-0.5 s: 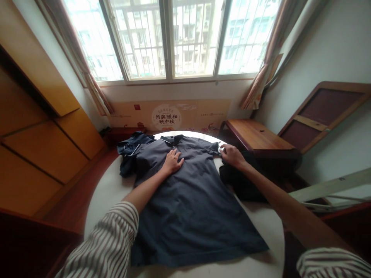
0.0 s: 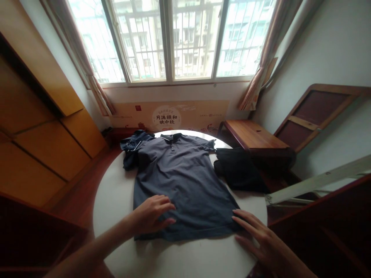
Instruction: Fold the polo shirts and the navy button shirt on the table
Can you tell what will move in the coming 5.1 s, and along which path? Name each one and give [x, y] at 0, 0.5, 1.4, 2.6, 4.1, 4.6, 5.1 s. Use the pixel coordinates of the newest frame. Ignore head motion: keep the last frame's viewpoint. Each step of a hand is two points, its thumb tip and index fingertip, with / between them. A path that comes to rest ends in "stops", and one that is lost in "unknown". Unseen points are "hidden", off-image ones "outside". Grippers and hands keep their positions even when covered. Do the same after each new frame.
dark gray polo shirt with white trim: [181, 179] [179, 180] [178, 186] [178, 186] [178, 184] [178, 181] [177, 181]
left hand: [174, 221]/[177, 212] [131, 235]/[145, 229] [165, 143]/[165, 142] [168, 145]/[166, 141] [165, 141]/[169, 136] [163, 136]/[161, 134] [140, 151]/[136, 155]
right hand: [240, 236]/[230, 218] [252, 235]/[232, 228] [211, 147]/[212, 144] [191, 142]/[190, 138] [184, 142]/[186, 139] [192, 140]/[192, 135] [218, 155]/[220, 149]

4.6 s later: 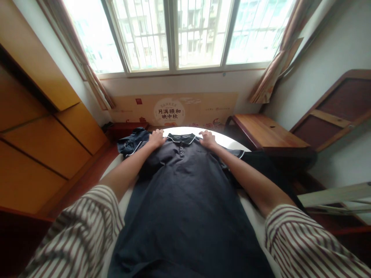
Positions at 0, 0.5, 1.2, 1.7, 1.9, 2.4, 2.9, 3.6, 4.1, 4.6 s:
dark gray polo shirt with white trim: [184, 187] [183, 189] [183, 191] [186, 200] [186, 200] [186, 203] [187, 209] [182, 222] [183, 205] [183, 205]
left hand: [166, 136]/[164, 132] [140, 154]/[135, 158] [130, 143]/[130, 140] [132, 252]/[138, 234] outside/[131, 263] outside outside [121, 188]/[122, 185] [143, 145]/[137, 145] [139, 144]/[133, 146]
right hand: [200, 140]/[200, 134] [232, 159]/[235, 151] [226, 159]/[227, 150] [243, 236]/[237, 224] outside outside outside [218, 257]/[209, 248] [141, 255]/[136, 222] [141, 254]/[136, 223]

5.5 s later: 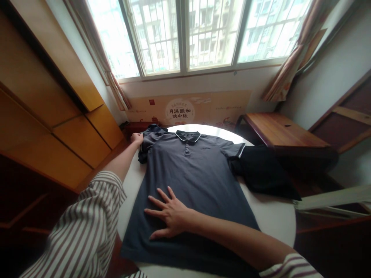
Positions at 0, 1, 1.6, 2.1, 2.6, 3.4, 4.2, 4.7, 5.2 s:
right hand: [152, 240]/[144, 210] [220, 152]/[224, 149] [226, 144]/[227, 136] [216, 140]/[221, 142] [219, 136]/[220, 137] [165, 189]/[163, 178] stops

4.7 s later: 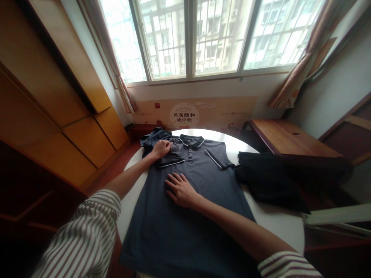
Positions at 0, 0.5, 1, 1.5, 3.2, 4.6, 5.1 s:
dark gray polo shirt with white trim: [190, 190] [190, 190] [189, 189] [189, 190] [188, 193] [195, 187] [215, 193]
left hand: [173, 146]/[171, 149] [170, 136]/[169, 138] [163, 137]/[163, 137] [167, 152]/[169, 146] [119, 255]/[115, 256] unknown
right hand: [167, 193]/[165, 181] [167, 193]/[165, 181] [167, 193]/[165, 181] [163, 206]/[162, 186] outside [170, 122]/[172, 122] unknown

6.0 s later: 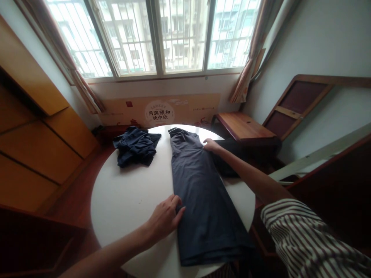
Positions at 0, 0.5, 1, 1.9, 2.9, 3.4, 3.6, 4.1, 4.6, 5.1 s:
dark gray polo shirt with white trim: [197, 181] [196, 181] [196, 182] [186, 173] [184, 177] stops
left hand: [182, 208]/[181, 208] [171, 148]/[169, 149] [177, 135]/[174, 136] [178, 157]/[174, 158] [154, 237]/[165, 226] [154, 229]/[164, 219] [152, 231]/[159, 225] [159, 241]/[166, 238] [175, 204]/[176, 183] [177, 174]/[180, 169]
right hand: [202, 148]/[202, 144] [223, 201]/[220, 183] [226, 199]/[221, 184] [218, 215]/[214, 194] [234, 226]/[227, 228] [230, 222]/[224, 224] [226, 231]/[219, 232] [223, 230]/[218, 230] [178, 166]/[178, 157] [183, 134]/[188, 134]

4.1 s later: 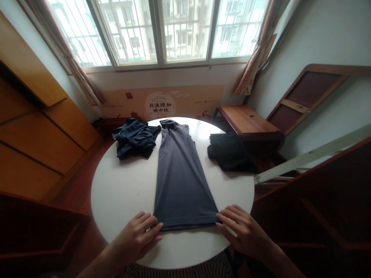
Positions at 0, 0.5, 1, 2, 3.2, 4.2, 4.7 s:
left hand: [157, 230]/[164, 227] [173, 195]/[175, 175] [176, 166]/[179, 162] [187, 198]/[197, 192] [163, 156]/[167, 151] [163, 155]/[166, 151] [160, 155]/[166, 151]
right hand: [220, 221]/[215, 221] [178, 158]/[178, 150] [184, 127]/[188, 127] [174, 140]/[174, 135] [172, 185]/[165, 174] [180, 234]/[162, 217] [168, 165]/[165, 154]

